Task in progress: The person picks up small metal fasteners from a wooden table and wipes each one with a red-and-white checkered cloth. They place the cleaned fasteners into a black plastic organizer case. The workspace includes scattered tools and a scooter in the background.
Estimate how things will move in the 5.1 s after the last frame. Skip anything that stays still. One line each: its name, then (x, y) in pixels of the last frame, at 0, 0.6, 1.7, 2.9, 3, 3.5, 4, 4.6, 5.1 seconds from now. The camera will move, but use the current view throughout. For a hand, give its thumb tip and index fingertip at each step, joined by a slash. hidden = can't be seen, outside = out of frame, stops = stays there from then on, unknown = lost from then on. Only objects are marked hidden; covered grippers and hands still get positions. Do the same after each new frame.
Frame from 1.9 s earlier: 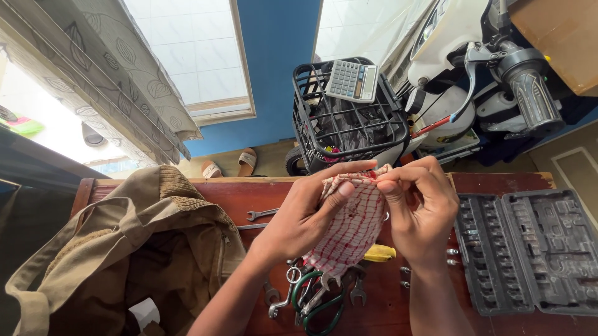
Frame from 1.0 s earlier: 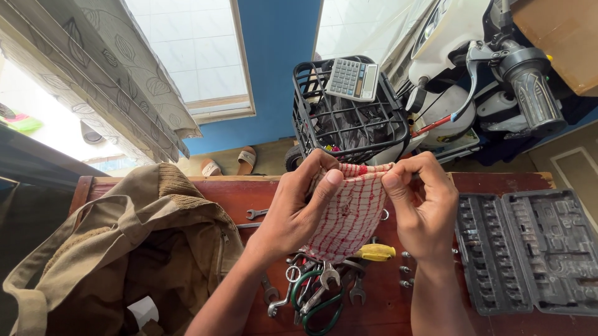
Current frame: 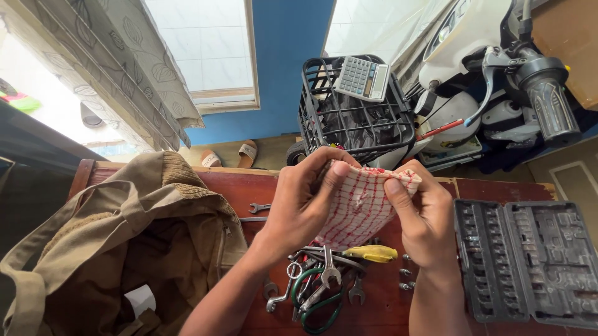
red-and-white checkered cloth: (360, 203) (368, 199) (369, 191) (376, 196) (377, 196) (377, 200) (376, 201) (385, 203) (383, 201)
left hand: (348, 162)/(361, 165) (371, 186)/(364, 165) (364, 181)/(363, 183) (357, 181)/(372, 177) (365, 180)/(375, 177) (370, 185)/(372, 183) (364, 189)/(368, 184) (370, 194)/(370, 190) (371, 188)/(379, 183)
right hand: (391, 178)/(383, 197) (407, 171)/(394, 195) (386, 179)/(381, 196) (399, 174)/(383, 193) (398, 176)/(382, 196) (395, 180)/(379, 198) (394, 179)/(380, 199) (406, 177)/(390, 192) (407, 173)/(393, 197)

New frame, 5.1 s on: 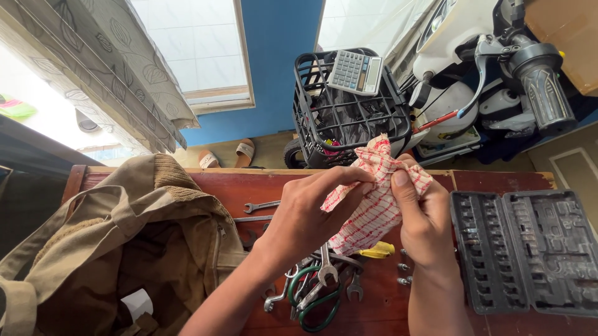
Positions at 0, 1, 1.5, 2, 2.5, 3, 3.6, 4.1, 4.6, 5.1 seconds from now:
left hand: (361, 185)/(368, 179) (365, 190)/(370, 183) (366, 194)/(365, 185) (360, 190)/(364, 186) (355, 192)/(361, 188) (357, 191)/(361, 188) (356, 189)/(360, 190) (368, 198)/(373, 186) (365, 198)/(362, 194) (360, 195)/(358, 196)
right hand: (397, 168)/(384, 193) (399, 169)/(380, 191) (400, 170)/(385, 193) (399, 169)/(381, 193) (396, 170)/(377, 197) (399, 179)/(368, 170) (401, 177)/(381, 173) (400, 171)/(377, 185) (398, 165)/(375, 176) (398, 167)/(376, 175)

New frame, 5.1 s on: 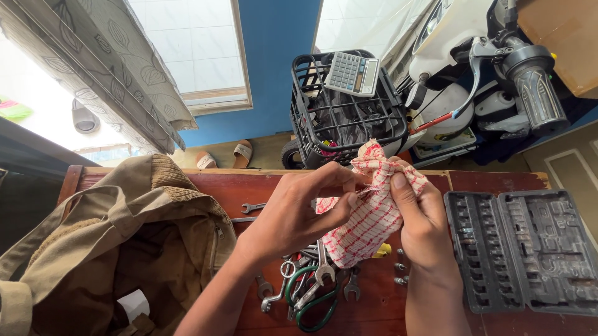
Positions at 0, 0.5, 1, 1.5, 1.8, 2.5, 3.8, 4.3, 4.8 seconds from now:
red-and-white checkered cloth: (368, 207) (368, 209) (370, 209) (360, 206) (361, 208) (357, 208) (356, 209) (355, 212) (361, 209)
left hand: (356, 194)/(354, 195) (352, 196)/(354, 198) (352, 196)/(353, 197) (350, 182)/(356, 177) (361, 194)/(369, 181) (354, 185)/(362, 180) (355, 187)/(356, 180) (354, 196)/(352, 192) (354, 192)/(357, 187)
right hand: (394, 166)/(373, 175) (395, 170)/(372, 169) (399, 172)/(379, 163) (393, 177)/(363, 164) (397, 177)/(371, 166) (372, 182)/(366, 179) (361, 185)/(363, 183) (361, 191)/(359, 194) (373, 192)/(371, 194)

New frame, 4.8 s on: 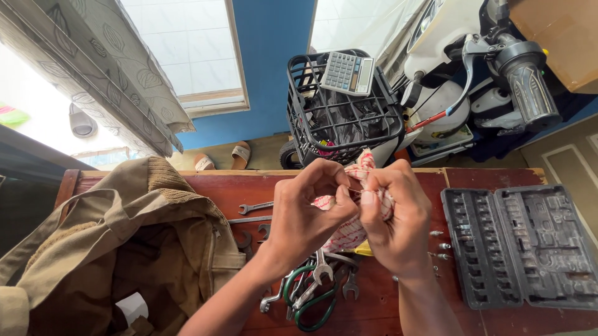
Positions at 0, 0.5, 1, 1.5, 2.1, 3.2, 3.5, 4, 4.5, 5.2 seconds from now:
red-and-white checkered cloth: (355, 207) (351, 205) (351, 200) (348, 199) (351, 200) (350, 201) (349, 200) (351, 205) (347, 220) (333, 181)
left hand: (348, 191)/(351, 186) (355, 187)/(356, 185) (349, 191)/(346, 188) (343, 195)/(344, 191) (347, 195)/(345, 196) (343, 202)/(341, 197) (343, 202)/(338, 200) (316, 175)/(322, 181) (369, 213)/(355, 155) (334, 163)/(335, 163)
right hand: (366, 191)/(365, 192) (361, 187)/(363, 184) (351, 190)/(355, 190) (348, 190)/(351, 190) (353, 191)/(356, 192) (351, 197)/(354, 198) (350, 199)/(354, 199) (365, 196)/(369, 194) (374, 198)/(370, 195) (380, 202)/(377, 186)

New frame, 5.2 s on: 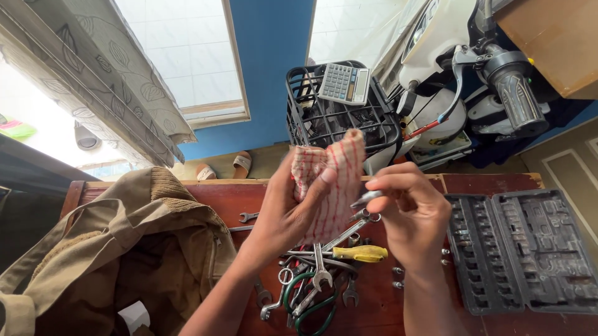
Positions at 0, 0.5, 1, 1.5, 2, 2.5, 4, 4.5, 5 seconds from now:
red-and-white checkered cloth: (329, 187) (335, 209) (330, 214) (335, 205) (339, 201) (334, 192) (336, 191) (340, 201) (342, 212)
small metal socket bit: (366, 199) (368, 189) (376, 183) (360, 187) (357, 186) (354, 184) (358, 185) (363, 189) hidden
left hand: (329, 169)/(331, 170) (353, 207)/(342, 160) (330, 195)/(337, 167) (348, 189)/(354, 166) (351, 191)/(351, 174) (339, 188)/(342, 174) (342, 197)/(349, 172) (337, 209)/(348, 182) (348, 206)/(351, 201)
right hand: (374, 206)/(372, 190) (365, 191)/(372, 179) (384, 184)/(383, 177) (359, 194)/(362, 182) (360, 193)/(363, 187) (354, 195)/(360, 183) (355, 196)/(365, 185) (364, 195)/(373, 188) (362, 203)/(367, 196)

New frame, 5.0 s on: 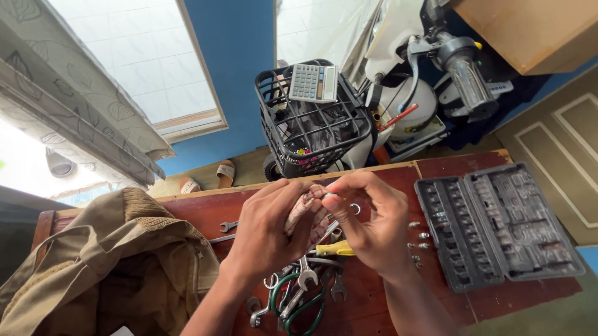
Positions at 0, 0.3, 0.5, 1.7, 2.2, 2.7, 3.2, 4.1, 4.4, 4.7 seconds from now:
red-and-white checkered cloth: (309, 211) (307, 225) (311, 235) (403, 316) (352, 313) (341, 308) stops
small metal socket bit: hidden hidden hidden (516, 256) (487, 249) (485, 241) (458, 236) (449, 235) stops
left hand: (313, 204)/(318, 199) (318, 213)/(303, 222) (325, 226)/(301, 238) outside outside outside outside outside outside outside
right hand: (326, 199)/(332, 192) (327, 208)/(332, 200) (341, 218)/(335, 213) (503, 262)/(516, 249) (476, 249)/(486, 246) (478, 240)/(478, 235) (454, 238)/(455, 232) (446, 238)/(448, 235) stops

